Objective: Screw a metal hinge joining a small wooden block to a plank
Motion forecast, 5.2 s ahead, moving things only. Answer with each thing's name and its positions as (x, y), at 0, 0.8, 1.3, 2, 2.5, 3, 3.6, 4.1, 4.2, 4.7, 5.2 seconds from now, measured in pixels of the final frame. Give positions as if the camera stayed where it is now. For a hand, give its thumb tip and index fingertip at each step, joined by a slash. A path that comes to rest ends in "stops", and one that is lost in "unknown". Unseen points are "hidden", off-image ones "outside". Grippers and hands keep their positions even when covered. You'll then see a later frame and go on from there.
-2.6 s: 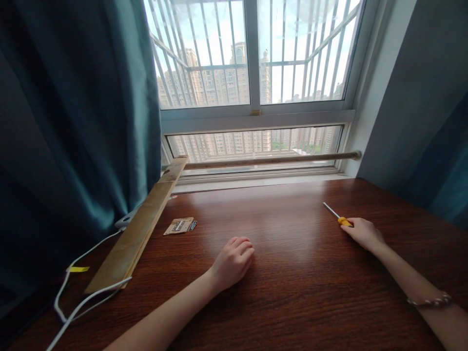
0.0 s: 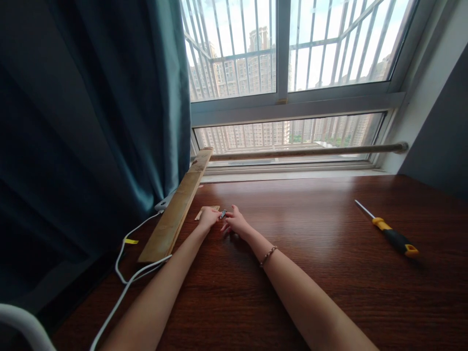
bunch of small screws: (224, 214) (227, 215) (227, 218) (224, 217) (234, 215) hidden hidden (283, 219) (294, 219) (318, 212) (315, 215)
left hand: (225, 213)/(223, 218) (228, 215)/(224, 220) (229, 216)/(224, 222) (223, 211)/(221, 217) (229, 208)/(222, 215) (222, 203)/(220, 210) (225, 202)/(222, 211) (283, 218)/(282, 223) (294, 218)/(292, 224) (317, 213)/(315, 218) (319, 218)/(316, 219)
right hand: (225, 222)/(230, 203) (234, 215)/(235, 206) (230, 220)/(229, 210) (224, 220)/(224, 219) (239, 215)/(237, 212) (245, 211)/(242, 211) (241, 213)/(236, 212) (286, 217)/(288, 215) (298, 215)/(301, 214) (321, 213)/(321, 210) (317, 218)/(314, 216)

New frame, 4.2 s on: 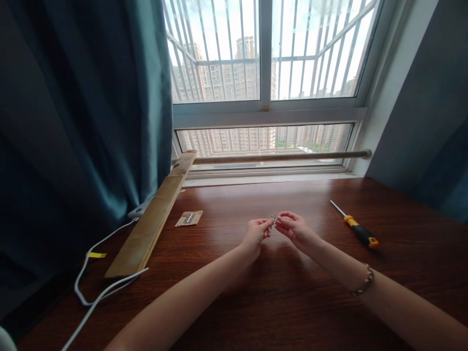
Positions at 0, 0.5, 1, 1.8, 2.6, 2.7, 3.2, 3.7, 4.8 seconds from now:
bunch of small screws: (275, 220) (296, 213) (294, 216) (295, 215) (292, 218) (292, 218) (293, 216) (314, 210) (341, 225)
left hand: (276, 219)/(274, 226) (297, 214)/(296, 219) (298, 219)/(296, 220) (297, 217)/(296, 217) (296, 219)/(295, 219) (296, 220)/(295, 218) (296, 219)/(296, 217) (306, 226)/(305, 219) (305, 234)/(313, 233)
right hand: (279, 217)/(282, 216) (300, 214)/(300, 212) (296, 219)/(295, 217) (297, 219)/(298, 217) (295, 220)/(290, 217) (294, 220)/(290, 217) (297, 220)/(292, 215) (319, 215)/(313, 212) (341, 226)/(348, 231)

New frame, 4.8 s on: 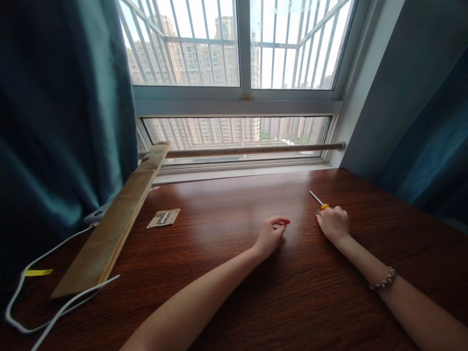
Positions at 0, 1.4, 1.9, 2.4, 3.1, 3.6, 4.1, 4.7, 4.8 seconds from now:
long wooden plank: (124, 210) (124, 210) (124, 206) (137, 200) (249, 194) (279, 205) (285, 205) (281, 205) (281, 205)
right hand: (318, 214)/(324, 218) (133, 245)/(135, 249) (114, 258)/(125, 246) (117, 263)/(128, 248) (261, 249)/(257, 236) (303, 253)/(292, 242) (309, 251)/(299, 240) (281, 248)/(273, 234) (262, 261)/(253, 254)

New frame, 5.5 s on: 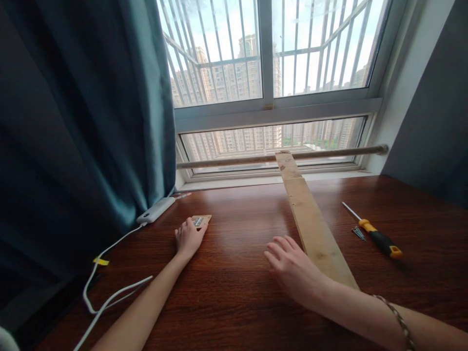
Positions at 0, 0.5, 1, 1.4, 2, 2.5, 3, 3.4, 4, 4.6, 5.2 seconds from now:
small wooden block: (200, 222) (212, 219) (238, 226) (265, 250) (263, 250) (258, 249) (259, 243) (256, 241) (259, 243) (271, 200) (277, 198)
metal hinge: (199, 222) (210, 219) (237, 226) (263, 249) (263, 249) (271, 257) (275, 261) (274, 263) (277, 255) (285, 203) (289, 199)
left hand: (205, 224)/(193, 219) (216, 223)/(207, 216) (240, 235)/(233, 224) (268, 269)/(260, 243) (257, 250)/(260, 250) (263, 258)/(262, 247) (262, 260)/(266, 249) (261, 257)/(265, 246) (265, 265)/(266, 252) (285, 209)/(283, 204) (290, 203)/(287, 203)
right hand: (273, 265)/(269, 255) (297, 220)/(303, 205) (282, 231)/(282, 216) (271, 252)/(268, 250) (271, 250)/(268, 253) (269, 257)/(266, 254) (270, 257)/(267, 247) (271, 250)/(269, 248) (272, 246)/(275, 249) (284, 200)/(288, 201) (298, 204)/(292, 204)

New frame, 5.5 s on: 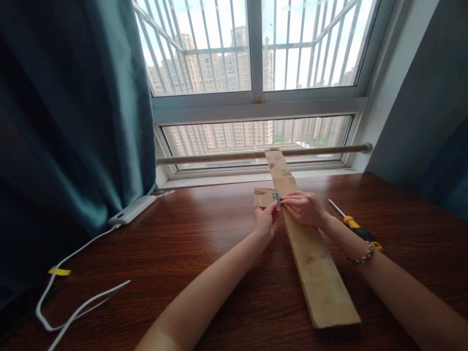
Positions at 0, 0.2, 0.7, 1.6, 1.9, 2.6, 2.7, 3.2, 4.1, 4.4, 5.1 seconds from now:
small metal screw: hidden hidden hidden hidden hidden (298, 201) (287, 197) (280, 197) stops
right hand: (286, 207)/(280, 207) (287, 209)/(280, 209) (287, 208)/(280, 207) (342, 221)/(338, 221) (341, 222)/(336, 224) (302, 197)/(300, 195) (291, 195)/(290, 193) (283, 194)/(278, 195) (284, 195)/(280, 197) (284, 195)/(282, 194) (281, 195)/(276, 194)

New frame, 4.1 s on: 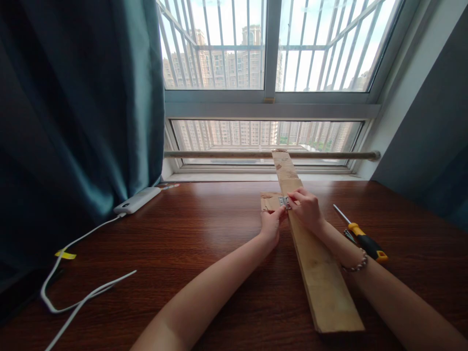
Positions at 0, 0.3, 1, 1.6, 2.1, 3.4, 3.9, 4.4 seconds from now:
right hand: (291, 197)/(287, 198) (291, 196)/(289, 196) (288, 196)/(283, 195) (286, 199)/(281, 199) (287, 196)/(284, 197) (289, 195)/(287, 196) (291, 192)/(286, 186) (341, 225)/(335, 226)

